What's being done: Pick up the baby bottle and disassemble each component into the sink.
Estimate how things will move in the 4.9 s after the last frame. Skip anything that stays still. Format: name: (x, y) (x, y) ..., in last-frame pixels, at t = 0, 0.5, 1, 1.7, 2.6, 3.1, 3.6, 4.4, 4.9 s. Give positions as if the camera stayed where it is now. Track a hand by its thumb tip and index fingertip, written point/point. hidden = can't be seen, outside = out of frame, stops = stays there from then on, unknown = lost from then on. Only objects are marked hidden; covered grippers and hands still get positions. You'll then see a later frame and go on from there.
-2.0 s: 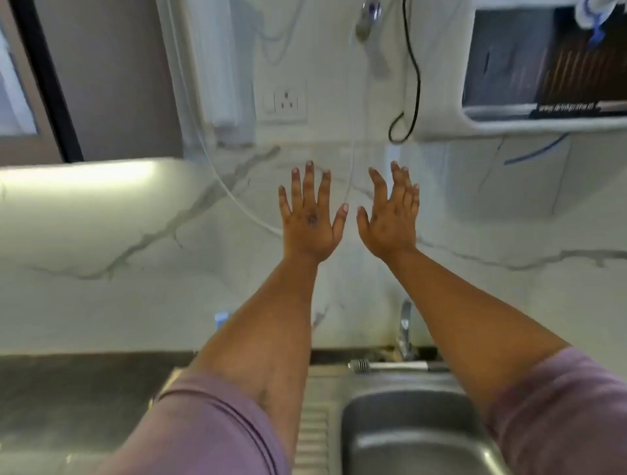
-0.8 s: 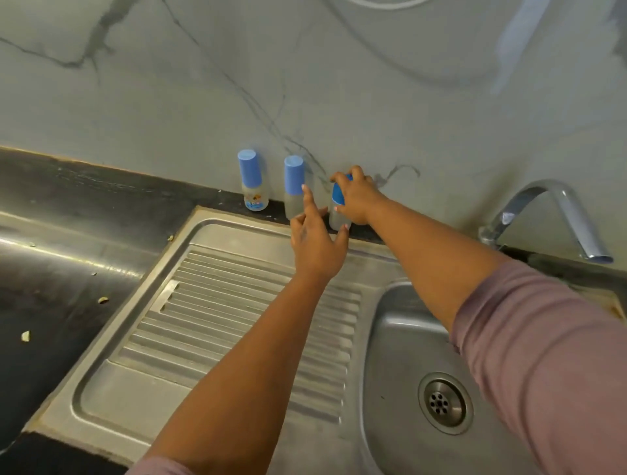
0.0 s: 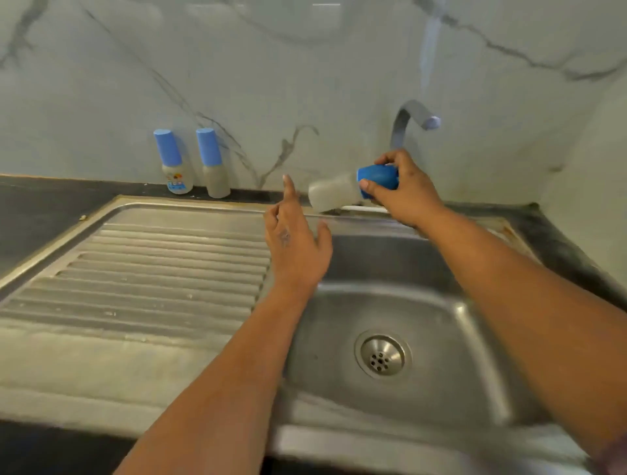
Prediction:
translucent baby bottle body: (334, 192) (405, 288) (401, 275) (406, 290) (396, 295) (372, 328) (340, 342) (415, 423) (415, 423)
blue dome bottle cap: (379, 179) (446, 292) (442, 279) (444, 290) (449, 294) (457, 305) (451, 313) (438, 302) (434, 299)
left hand: (322, 222)/(285, 179) (401, 280)/(356, 239) (383, 246)/(362, 240) (390, 251)/(368, 253) (361, 247)/(356, 275) (370, 320)/(337, 303) (333, 328)/(309, 314) (416, 291)/(413, 283) (414, 284)/(410, 281)
right hand: (360, 182)/(376, 165) (440, 259)/(433, 273) (433, 239)/(430, 267) (429, 254)/(419, 262) (422, 299)/(430, 265) (430, 299)/(439, 274) (433, 318)/(434, 285) (420, 312)/(417, 271) (419, 306)/(416, 271)

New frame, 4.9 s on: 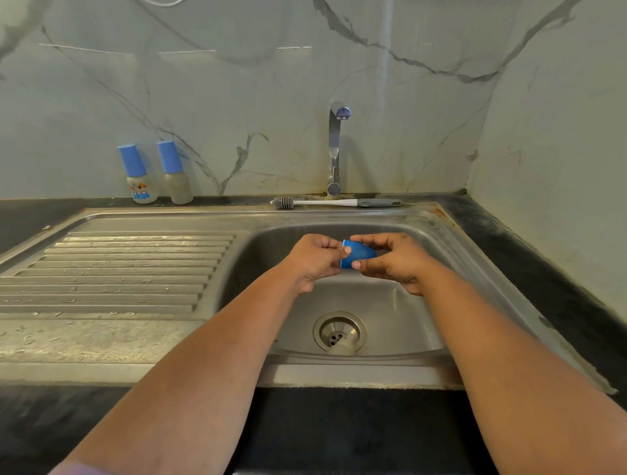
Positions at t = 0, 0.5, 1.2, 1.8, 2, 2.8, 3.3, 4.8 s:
translucent baby bottle body: (342, 346) (342, 346) (342, 346) (342, 346) (342, 346) (342, 346) (342, 346) (300, 285)
blue dome bottle cap: (359, 255) (353, 243) (359, 250) (346, 241) (360, 222) (401, 337) stops
blue screw ring collar: hidden hidden hidden hidden (303, 246) (280, 324) stops
left hand: (349, 251)/(347, 251) (339, 241)/(340, 241) (347, 241)/(347, 241) (338, 229)/(339, 231) (293, 241)/(299, 244) (287, 314)/(275, 316) (312, 282)/(288, 271) (316, 303)/(312, 277)
right hand: (353, 269)/(350, 241) (348, 248)/(349, 226) (349, 269)/(348, 226) (336, 258)/(341, 221) (355, 244)/(350, 207) (399, 337)/(404, 323) (346, 318)/(333, 319) (377, 304)/(378, 304)

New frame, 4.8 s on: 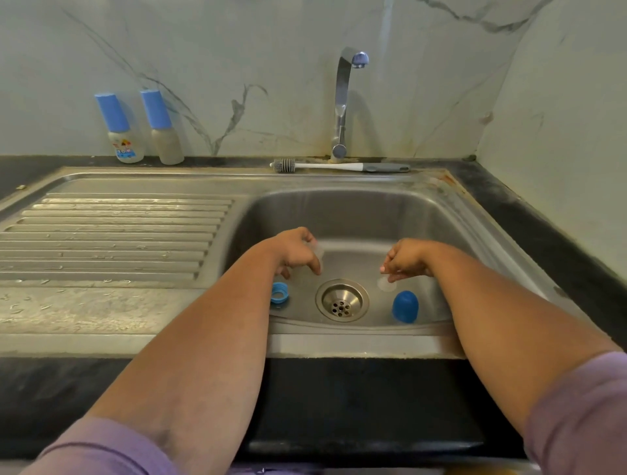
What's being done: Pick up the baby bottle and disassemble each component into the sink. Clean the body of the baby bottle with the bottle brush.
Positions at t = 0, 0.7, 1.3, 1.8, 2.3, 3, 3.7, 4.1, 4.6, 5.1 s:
translucent baby bottle body: (313, 254) (305, 229) (301, 206) (299, 216) (314, 206) (279, 190) (240, 172) (236, 155) (258, 176) (312, 161)
clear silicone nipple: (386, 283) (357, 267) stops
white and grey bottle brush: (340, 166) (340, 166) (339, 178) (378, 191) (373, 213) (344, 222) (339, 231) (342, 226) (351, 228) (374, 203)
left hand: (322, 272)/(317, 245) (303, 212)/(285, 203) (291, 193)/(274, 189) (297, 192)/(277, 194) (294, 183)/(288, 184) (276, 182)/(280, 192) (236, 168)/(256, 180) (229, 152)/(232, 154) (245, 164)/(252, 178) (309, 152)/(301, 161)
right hand: (382, 273)/(383, 273) (386, 185)/(380, 178) (365, 176)/(371, 165) (383, 196)/(377, 192) (376, 225)/(378, 228) (350, 225)/(338, 202) (343, 232)/(327, 211) (347, 230)/(331, 206) (354, 228)/(337, 206) (370, 205)/(364, 182)

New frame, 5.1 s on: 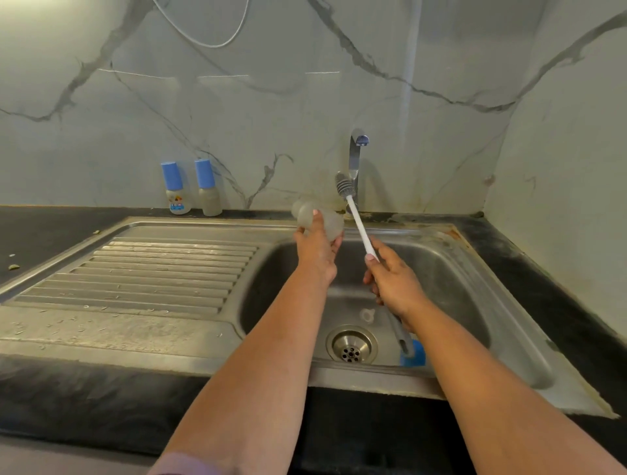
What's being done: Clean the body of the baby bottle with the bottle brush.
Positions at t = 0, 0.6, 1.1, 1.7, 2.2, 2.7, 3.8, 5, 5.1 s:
translucent baby bottle body: (319, 219) (318, 214) (302, 216) (300, 220) (308, 224) (320, 216) (277, 228) (309, 217) (278, 225)
white and grey bottle brush: (370, 255) (366, 258) (365, 266) (363, 267) (356, 265) (367, 257) (353, 281) (364, 256) (356, 271)
left hand: (319, 212)/(314, 218) (318, 212)/(306, 210) (297, 214)/(291, 213) (312, 218)/(304, 222) (308, 220)/(314, 228) (320, 216)/(324, 223) (280, 224)/(285, 235) (314, 216)/(316, 221) (285, 217)/(290, 224)
right hand: (368, 257)/(364, 237) (366, 259)/(360, 239) (369, 267)/(358, 247) (367, 269)/(355, 247) (356, 264)/(348, 244) (367, 256)/(360, 237) (352, 289)/(340, 267) (363, 258)/(356, 237) (359, 272)/(347, 253)

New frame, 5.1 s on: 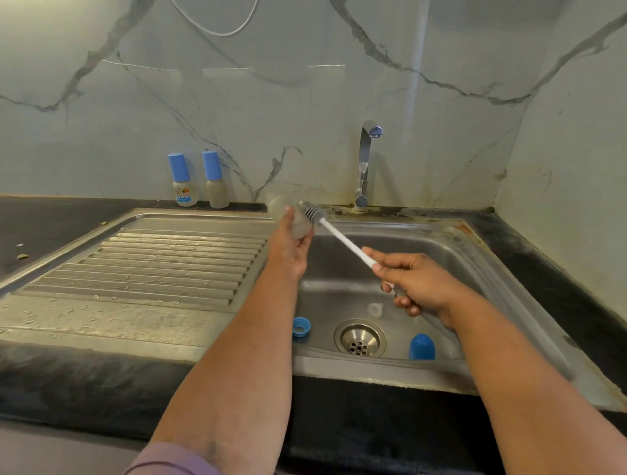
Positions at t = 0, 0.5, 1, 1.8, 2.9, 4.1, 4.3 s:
translucent baby bottle body: (289, 215) (296, 216) (318, 218) (285, 214) (289, 214) (282, 220) (296, 226)
left hand: (297, 208)/(301, 215) (297, 208)/(303, 216) (325, 210)/(327, 222) (279, 207)/(279, 217) (288, 210)/(291, 216) (285, 202)/(290, 219) (302, 206)/(305, 223)

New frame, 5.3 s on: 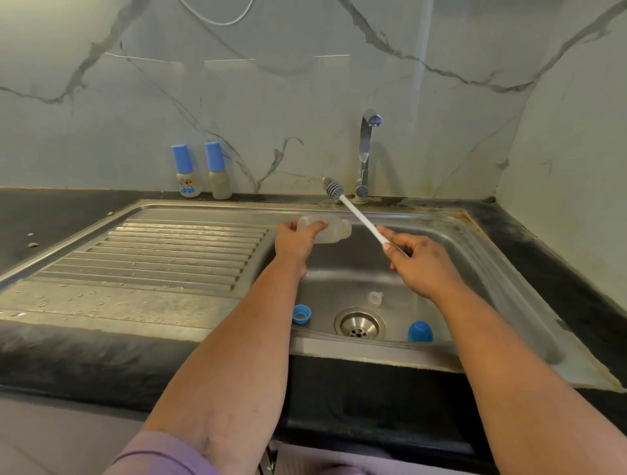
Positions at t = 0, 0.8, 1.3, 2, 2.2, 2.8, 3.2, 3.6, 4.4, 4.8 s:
translucent baby bottle body: (325, 229) (326, 219) (309, 211) (323, 208) (311, 216) (344, 235) (304, 222) (277, 229) (286, 220) (286, 217)
white and grey bottle brush: (382, 240) (382, 248) (382, 249) (378, 256) (375, 264) (390, 253) (384, 255) (379, 264) (346, 266) (352, 257)
left hand: (325, 222)/(302, 224) (330, 222)/(316, 209) (298, 207)/(302, 216) (329, 217)/(309, 198) (316, 224)/(301, 202) (346, 242)/(333, 219) (295, 217)/(291, 226) (264, 217)/(267, 230) (286, 206)/(274, 212) (303, 200)/(294, 212)
right hand: (386, 239)/(378, 222) (384, 247)/(377, 231) (385, 247)/(377, 234) (380, 253)/(372, 241) (377, 260)/(370, 249) (393, 250)/(387, 238) (386, 254)/(384, 245) (385, 266)/(387, 266) (355, 266)/(354, 270) (360, 276)/(356, 254)

